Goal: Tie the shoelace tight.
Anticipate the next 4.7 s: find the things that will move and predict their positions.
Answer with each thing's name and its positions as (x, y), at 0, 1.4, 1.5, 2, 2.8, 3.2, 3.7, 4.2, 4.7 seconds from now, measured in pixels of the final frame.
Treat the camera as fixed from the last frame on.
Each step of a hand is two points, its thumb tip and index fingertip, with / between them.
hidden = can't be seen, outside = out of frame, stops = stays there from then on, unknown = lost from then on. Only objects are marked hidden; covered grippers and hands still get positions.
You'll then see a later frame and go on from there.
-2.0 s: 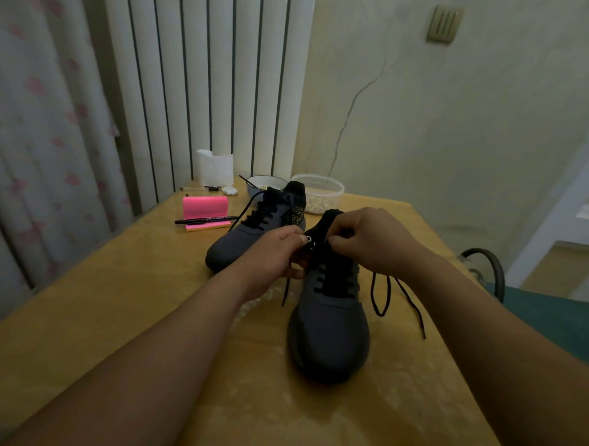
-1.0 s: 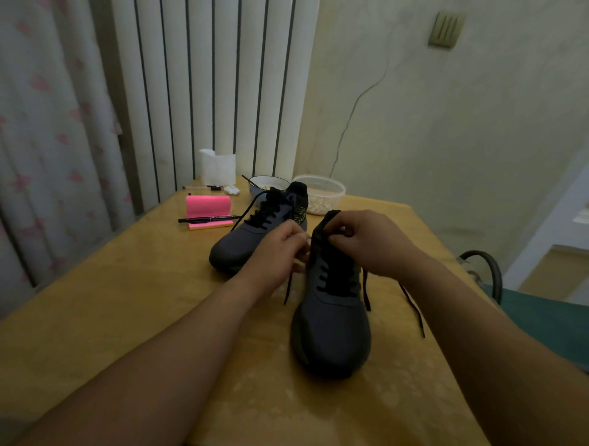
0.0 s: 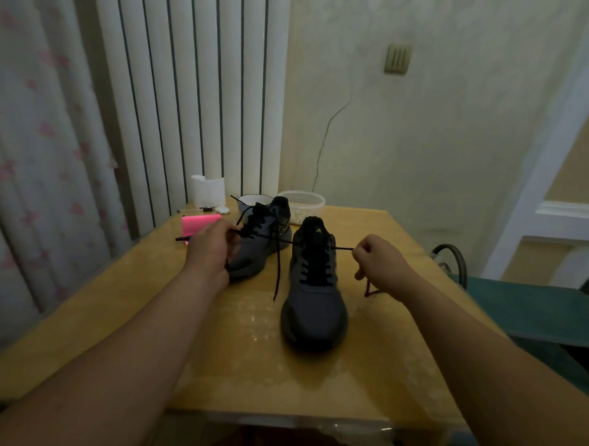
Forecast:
black shoelace: (316, 250) (328, 243) (329, 245) (321, 246) (324, 252) (328, 255) stops
left hand: (235, 225)/(236, 227) (346, 175)/(350, 187) (347, 176)/(349, 191) (302, 199)/(300, 212) (321, 228)/(322, 232) (325, 237)/(326, 240) (327, 239)/(326, 243) (330, 236)/(326, 240) (328, 237)/(326, 239)
right hand: (356, 250)/(359, 257) (305, 218)/(307, 232) (305, 217)/(304, 233) (337, 192)/(332, 197) (344, 236)/(328, 232) (337, 239)/(336, 240) (341, 243)/(339, 235) (337, 236)/(337, 237) (339, 239)/(337, 245)

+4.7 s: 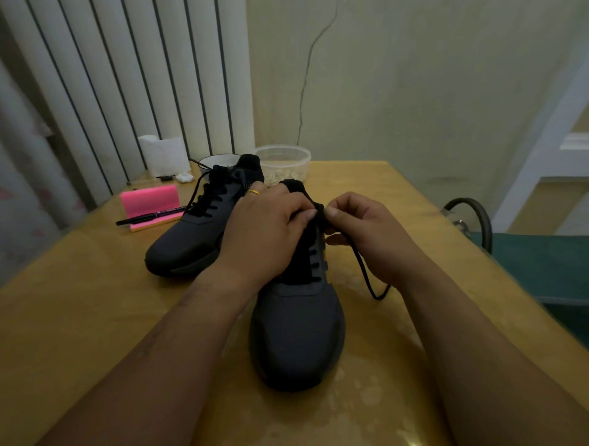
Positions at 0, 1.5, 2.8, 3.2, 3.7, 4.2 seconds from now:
dark gray sneaker: (297, 288) (298, 284) (296, 287) (300, 301) (295, 285) (296, 286)
black shoelace: (318, 235) (322, 221) (318, 223) (329, 221) (317, 226) (323, 221)
left hand: (310, 208)/(308, 211) (280, 224)/(291, 188) (268, 208)/(279, 192) (344, 225)/(332, 231) (276, 213)/(284, 200) (267, 217)/(276, 209)
right hand: (327, 209)/(324, 218) (367, 197)/(362, 219) (362, 194)/(354, 218) (333, 196)/(313, 197) (326, 214)/(348, 234) (342, 215)/(357, 218)

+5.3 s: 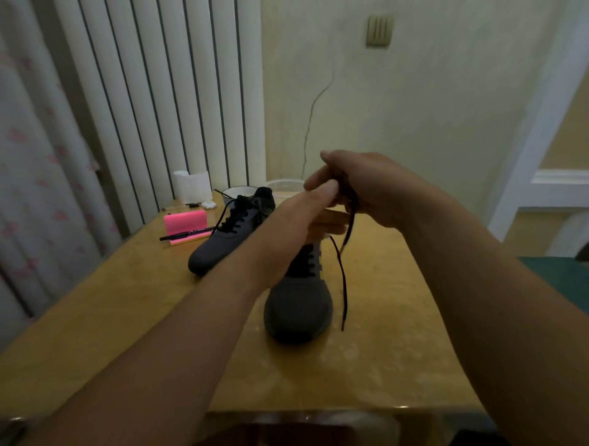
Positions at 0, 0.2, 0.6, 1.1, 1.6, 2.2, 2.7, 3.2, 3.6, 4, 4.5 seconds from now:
black shoelace: (344, 235) (328, 231) (315, 234) (309, 233) (311, 235) (304, 253) (301, 254) (295, 236) (290, 234) (295, 234) (296, 238)
left hand: (332, 190)/(347, 201) (311, 204)/(322, 215) (298, 200)/(301, 219) (275, 183)/(278, 191) (275, 226)/(277, 219) (267, 227)/(274, 216) (270, 223)/(273, 232) (237, 203)/(241, 215) (244, 216)/(245, 234) (242, 218)/(244, 236) (249, 227)/(242, 223)
right hand: (323, 153)/(306, 185) (322, 162)/(307, 192) (296, 190)/(291, 166) (293, 192)/(291, 200) (299, 194)/(296, 202) (283, 223)/(284, 227) (279, 220)/(281, 227) (326, 187)/(321, 189) (323, 224)/(320, 236) (354, 226)/(349, 237) (349, 221)/(356, 220)

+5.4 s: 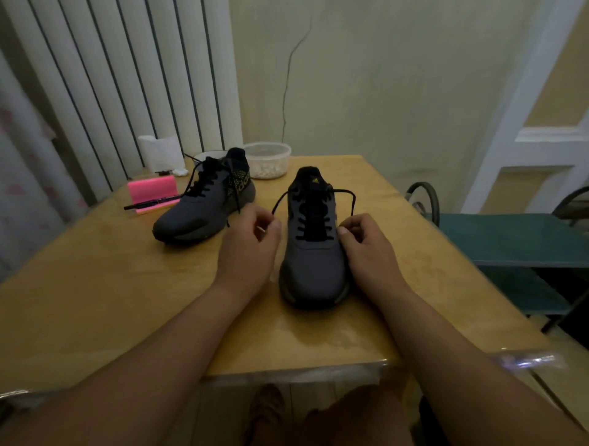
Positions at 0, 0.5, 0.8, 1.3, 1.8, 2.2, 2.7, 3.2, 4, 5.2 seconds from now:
left hand: (279, 223)/(278, 220) (307, 231)/(303, 233) (307, 233)/(302, 236) (303, 234)/(306, 239) (304, 227)/(306, 224) (306, 222)/(304, 219) (306, 226)/(303, 228) (304, 225)/(302, 222) (306, 225)/(304, 236) (302, 239)/(296, 240)
right hand: (343, 226)/(342, 230) (332, 234)/(334, 235) (336, 231)/(335, 237) (338, 235)/(334, 240) (335, 228)/(332, 228) (332, 219)/(338, 220) (332, 227)/(333, 229) (335, 225)/(334, 226) (333, 233)/(334, 230) (330, 240)/(333, 241)

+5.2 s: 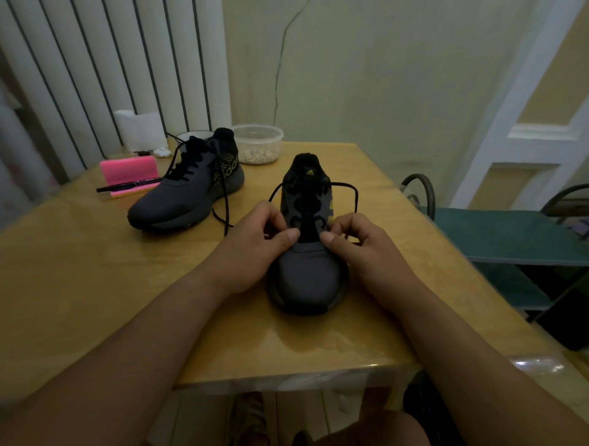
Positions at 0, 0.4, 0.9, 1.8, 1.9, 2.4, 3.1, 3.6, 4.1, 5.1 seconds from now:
left hand: (294, 231)/(288, 232) (295, 231)/(298, 225) (304, 228)/(301, 228) (294, 228)/(292, 230) (293, 227)/(291, 229) (286, 231)/(289, 229) (295, 227)/(294, 232) (298, 225)/(294, 232) (294, 224)/(297, 223) (301, 216)/(304, 214)
right hand: (324, 233)/(328, 234) (333, 230)/(331, 223) (320, 221)/(313, 223) (327, 229)/(327, 230) (330, 232)/(328, 231) (328, 231)/(328, 232) (325, 232)/(327, 231) (321, 233)/(323, 238) (328, 231)/(327, 230) (321, 213)/(316, 208)

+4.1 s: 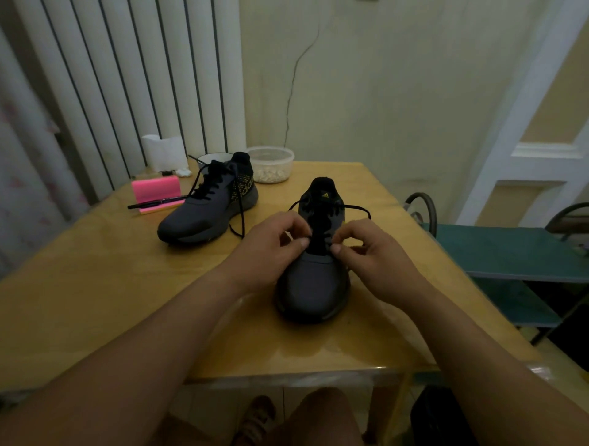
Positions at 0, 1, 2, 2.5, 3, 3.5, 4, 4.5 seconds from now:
left hand: (305, 239)/(307, 238) (311, 232)/(314, 230) (320, 228)/(322, 225) (312, 228)/(311, 232) (315, 217)/(306, 224) (316, 216)/(309, 224) (319, 215)/(314, 216) (309, 210)/(308, 217)
right hand: (335, 245)/(334, 245) (329, 229)/(325, 225) (333, 227)/(337, 227) (344, 229)/(344, 234) (345, 222)/(345, 221) (332, 218)/(340, 226) (332, 216)/(335, 222) (339, 219)/(337, 225)

